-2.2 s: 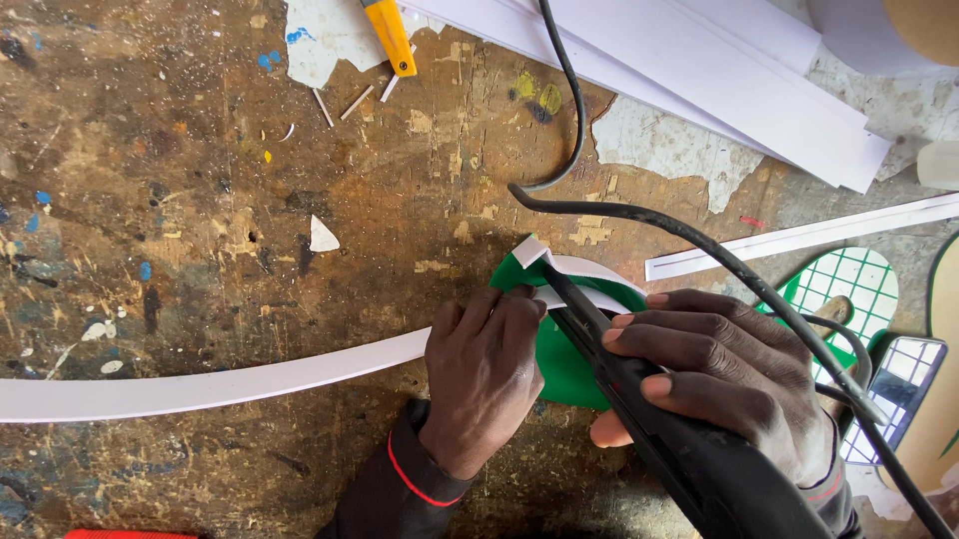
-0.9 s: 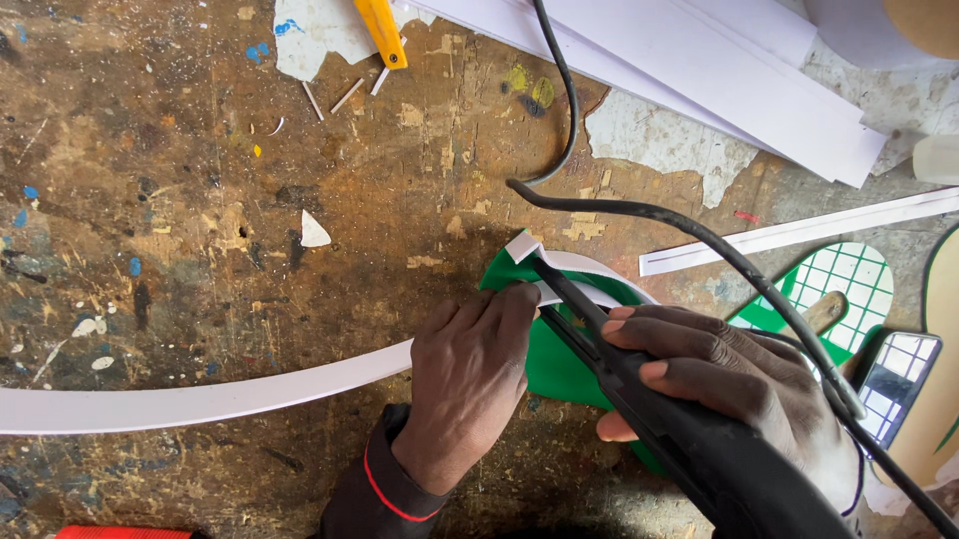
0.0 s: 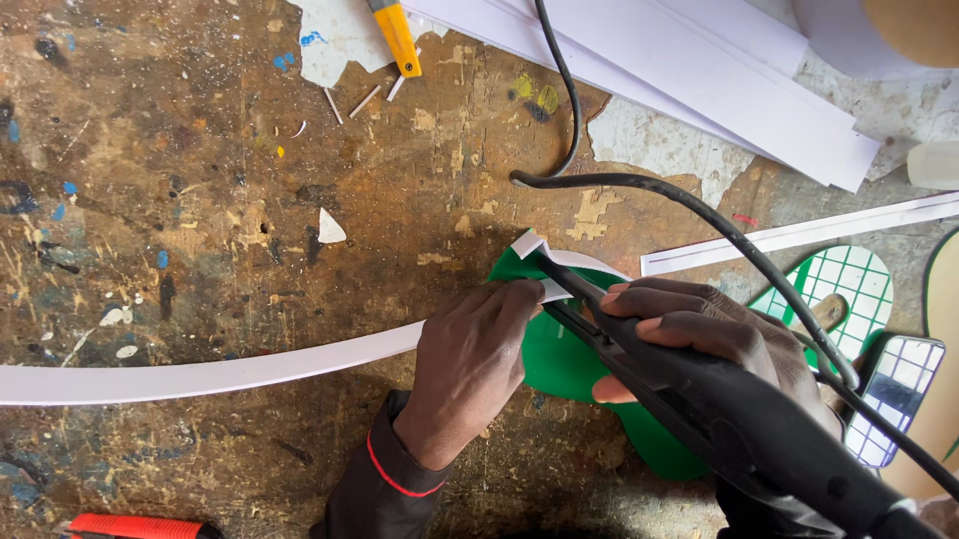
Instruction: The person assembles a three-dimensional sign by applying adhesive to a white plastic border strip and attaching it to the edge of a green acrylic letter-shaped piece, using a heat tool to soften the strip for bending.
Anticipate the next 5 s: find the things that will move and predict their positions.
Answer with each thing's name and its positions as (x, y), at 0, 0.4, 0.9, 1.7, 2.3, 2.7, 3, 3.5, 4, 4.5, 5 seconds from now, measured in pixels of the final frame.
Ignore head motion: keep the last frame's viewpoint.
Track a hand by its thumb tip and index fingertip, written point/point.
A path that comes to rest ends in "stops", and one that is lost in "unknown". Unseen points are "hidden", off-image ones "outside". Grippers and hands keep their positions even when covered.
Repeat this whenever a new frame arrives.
black corded heat tongs: (727, 419) (688, 434) (679, 436) (669, 433) stops
left hand: (507, 319)/(536, 295) (508, 329)/(536, 301) (516, 316)/(530, 306) (512, 318)/(530, 311) (526, 310)/(534, 306) stops
right hand: (600, 406)/(654, 333) (584, 424)/(626, 357) (579, 428)/(632, 363) (576, 422)/(620, 361) (577, 426)/(617, 366) (577, 423)/(620, 361) (576, 422)/(620, 362) (581, 428)/(622, 367) stops

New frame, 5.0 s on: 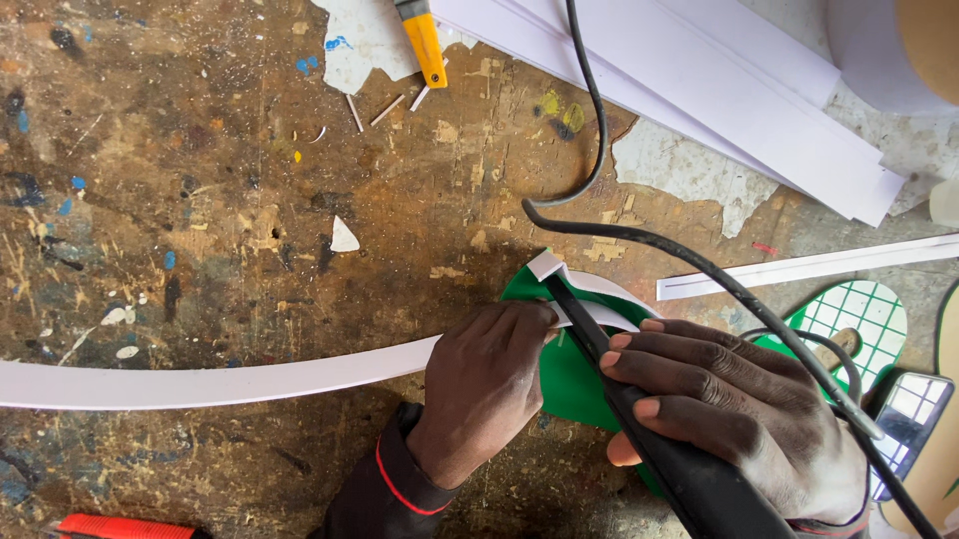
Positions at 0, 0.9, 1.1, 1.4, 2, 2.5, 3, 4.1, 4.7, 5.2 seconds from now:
black corded heat tongs: (692, 475) (698, 470) (696, 471) (686, 461) (679, 463) (674, 458) (700, 465) (668, 377) (658, 333) (663, 359)
long white plastic border strip: (357, 367) (357, 366) (358, 366) (356, 365) (356, 366) (356, 366) (357, 369) (344, 371) stops
right hand: (608, 462)/(645, 409) (598, 455)/(650, 401) (597, 455)/(651, 403) (593, 452)/(645, 391) (585, 447)/(632, 391) (583, 451)/(630, 389) (574, 427)/(634, 371) (600, 450)/(658, 387) (577, 406)/(636, 322) (605, 438)/(676, 345)

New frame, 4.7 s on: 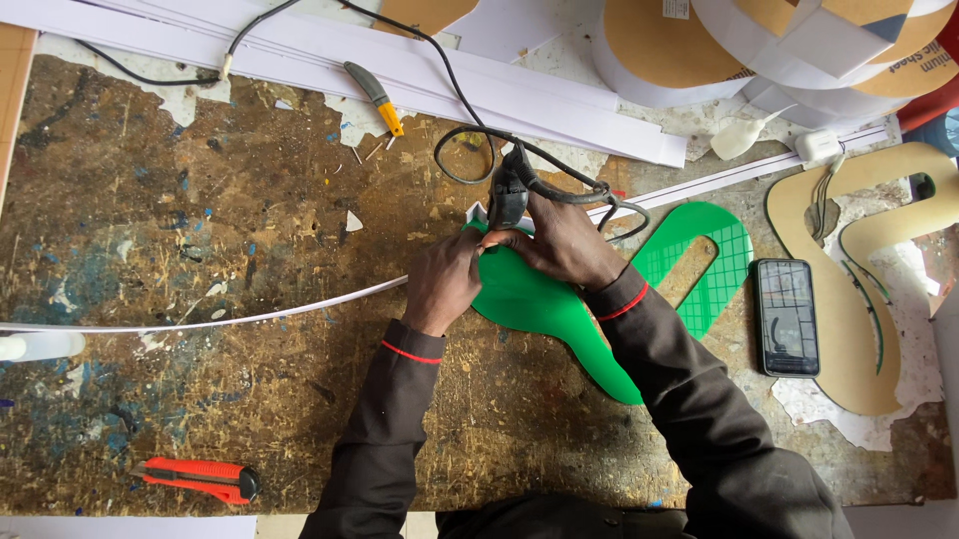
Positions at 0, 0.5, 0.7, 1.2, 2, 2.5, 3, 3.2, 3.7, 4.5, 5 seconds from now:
black corded heat tongs: (509, 187) (510, 193) (623, 117) (601, 65) (601, 65) (601, 65) hidden hidden hidden hidden hidden
green acrylic letter: (569, 317) (569, 317) (569, 317) (569, 317) (519, 364) (389, 284) (448, 312) (455, 312) (465, 305) stops
long white plastic border strip: (354, 295) (354, 294) (354, 296) (357, 296) (357, 323) (399, 245) (420, 258) (421, 259) (421, 287) (425, 299) (425, 302)
left hand: (473, 245)/(481, 244) (474, 247)/(479, 246) (474, 251)/(478, 249) (471, 249)/(476, 243) (469, 238)/(472, 236) (543, 256)/(552, 255) (555, 305)/(555, 301) (533, 296)/(545, 290) (542, 304)/(538, 308) (544, 302)/(546, 311) (545, 307)/(537, 317)
right hand: (481, 240)/(493, 179) (496, 247)/(509, 179) (557, 187)/(566, 147) (605, 91)/(610, 76) (556, 330)/(564, 324) (476, 362)/(463, 356) (589, 325)/(590, 312) (590, 313)/(583, 307) stops

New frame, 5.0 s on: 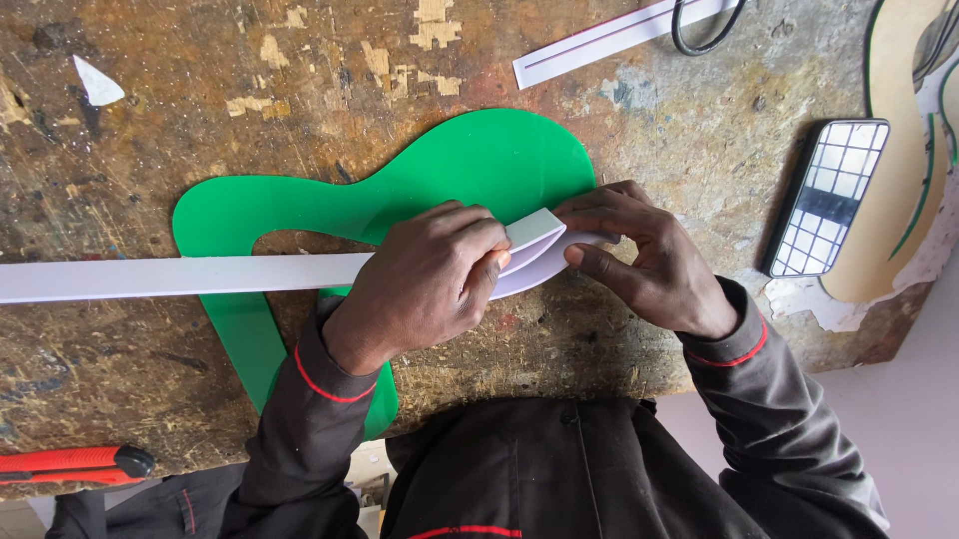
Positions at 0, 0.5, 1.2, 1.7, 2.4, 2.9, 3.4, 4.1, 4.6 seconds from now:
green acrylic letter: (372, 210) (374, 206) (375, 208) (372, 202) (376, 204) (375, 208) (376, 207) (378, 201) (386, 197)
long white plastic border strip: (292, 273) (286, 268) (280, 281) (275, 254) (289, 244) (289, 248) (291, 248) (294, 237) (318, 232)
small white glue bottle: hidden hidden hidden (745, 114) (620, 147) (602, 147) (614, 138) (668, 124) (683, 128)
left hand: (499, 253)/(487, 270) (500, 251)/(488, 271) (513, 254)/(508, 260) (507, 245)/(509, 249) (507, 246)/(508, 237) (502, 248)/(508, 236) (499, 251)/(506, 233) (509, 241)/(507, 241) (516, 242)/(518, 236)
right hand: (564, 254)/(552, 232) (568, 249)/(555, 227) outside (745, 130)/(750, 91) (586, 168)/(599, 130) (573, 172)/(579, 134) (588, 164)/(596, 128) (640, 152)/(646, 118) (649, 157)/(645, 124)

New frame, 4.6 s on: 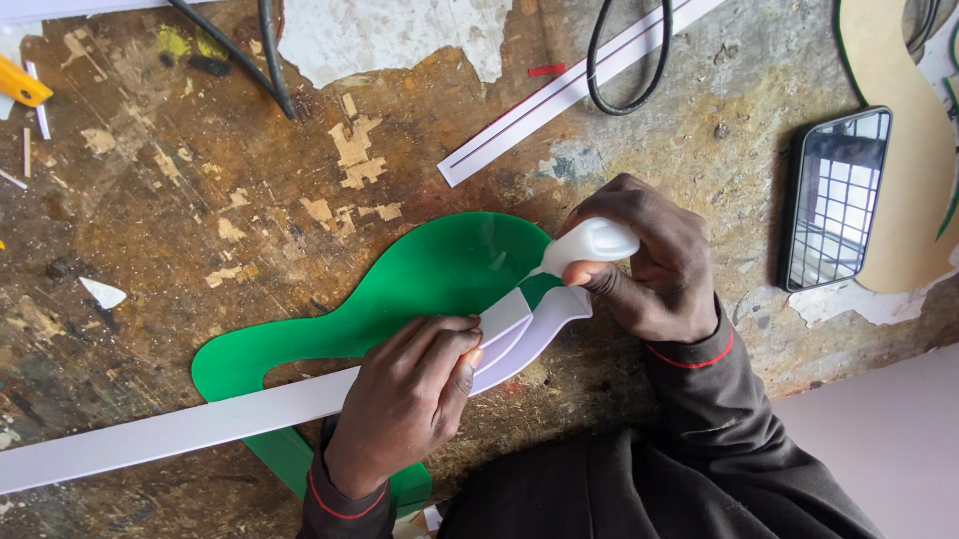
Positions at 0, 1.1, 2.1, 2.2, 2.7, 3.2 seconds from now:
green acrylic letter: (352, 329) (341, 358) (340, 364) (345, 362) (347, 352) (347, 351)
long white plastic border strip: (282, 406) (266, 442) stops
small white glue bottle: (593, 244) (669, 221) (672, 209) stops
left hand: (473, 356)/(478, 344) (471, 369)/(474, 364) (474, 368)/(463, 387) (475, 366)/(466, 386) (475, 372)/(481, 371) (403, 400)/(441, 379)
right hand: (570, 274)/(569, 226) (639, 223)/(681, 179) (505, 342)/(494, 347) stops

